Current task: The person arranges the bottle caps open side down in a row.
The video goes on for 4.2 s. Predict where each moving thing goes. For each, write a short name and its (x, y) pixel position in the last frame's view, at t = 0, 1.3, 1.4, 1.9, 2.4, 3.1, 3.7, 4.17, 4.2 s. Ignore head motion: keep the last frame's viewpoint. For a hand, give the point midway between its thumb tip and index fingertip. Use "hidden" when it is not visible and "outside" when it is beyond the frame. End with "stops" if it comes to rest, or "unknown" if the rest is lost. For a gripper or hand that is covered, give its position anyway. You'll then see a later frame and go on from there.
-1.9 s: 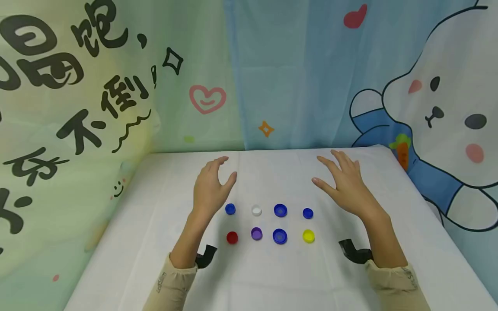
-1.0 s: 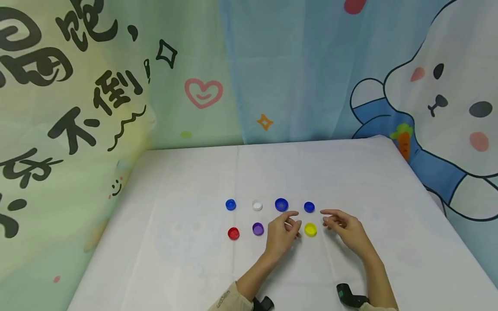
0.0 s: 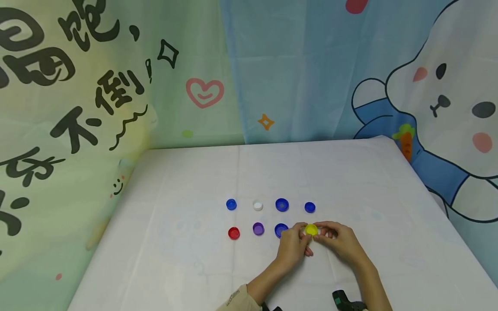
yellow bottle cap: (311, 230) (308, 219) (307, 219) (307, 221) (307, 220) (310, 223) stops
left hand: (315, 227) (306, 213) (306, 214) (308, 221) stops
right hand: (318, 228) (315, 218) (315, 219) (314, 221) stops

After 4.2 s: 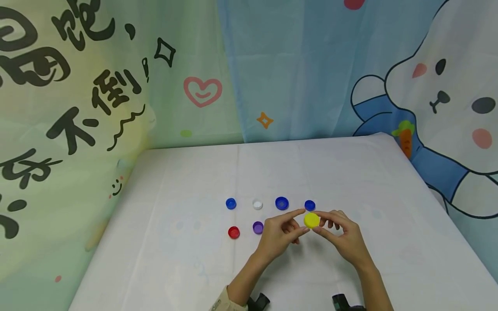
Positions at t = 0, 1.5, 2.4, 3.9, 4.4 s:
left hand: (310, 218) (315, 225) (309, 220) (284, 226) (285, 225)
right hand: (318, 220) (320, 225) (320, 223) (290, 228) (290, 226)

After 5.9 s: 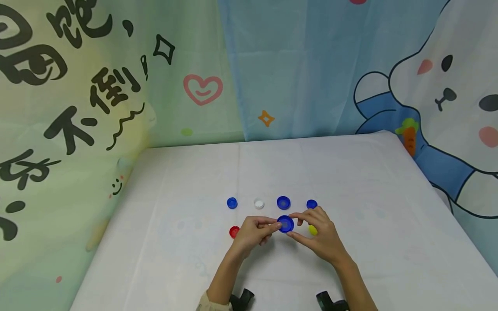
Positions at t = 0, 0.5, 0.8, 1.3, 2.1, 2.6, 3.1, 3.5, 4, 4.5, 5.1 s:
left hand: (286, 222) (286, 221) (287, 220) (289, 221) (292, 221) (293, 221) (290, 222) (288, 226) (285, 224) (266, 218) (263, 226)
right hand: (294, 224) (294, 223) (296, 219) (298, 220) (298, 221) (299, 221) (295, 223) (293, 226) (292, 224) (274, 222) (267, 224)

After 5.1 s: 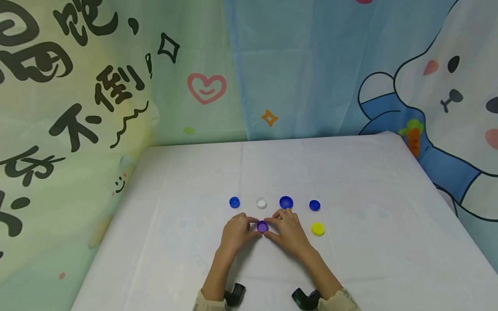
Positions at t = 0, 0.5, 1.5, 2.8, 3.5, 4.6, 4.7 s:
purple bottle cap: (262, 226) (264, 219) (275, 219) (276, 218) (277, 223) (273, 217) (269, 213)
left hand: (265, 226) (268, 218) (275, 213) (277, 217) (282, 221) (276, 216) (272, 213)
right hand: (270, 224) (272, 219) (283, 220) (283, 223) (287, 222) (280, 217) (276, 214)

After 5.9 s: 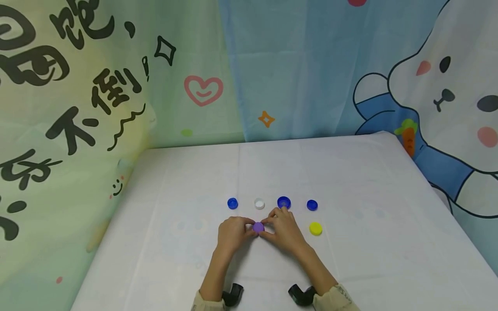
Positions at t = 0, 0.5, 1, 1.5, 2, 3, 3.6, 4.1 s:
red bottle cap: hidden hidden (236, 232) (237, 231) (246, 218) (263, 218) stops
left hand: (262, 226) (255, 220) (240, 222) (241, 230) (250, 217) (264, 218) stops
right hand: (266, 226) (259, 219) (245, 224) (244, 228) (254, 217) (272, 219) stops

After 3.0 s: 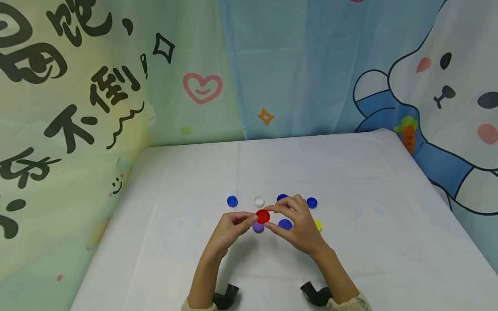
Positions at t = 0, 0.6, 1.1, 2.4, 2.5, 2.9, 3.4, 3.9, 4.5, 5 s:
red bottle cap: (263, 216) (264, 217) (264, 215) (266, 216) (266, 216) (258, 213) (237, 211) (232, 221) (232, 226) (231, 226)
left hand: (264, 216) (266, 217) (266, 215) (268, 216) (268, 216) (261, 214) (242, 212) (237, 222) stops
right hand: (271, 216) (273, 217) (272, 219) (272, 216) (272, 216) (265, 213) (247, 212) (241, 219) (240, 223) (241, 219)

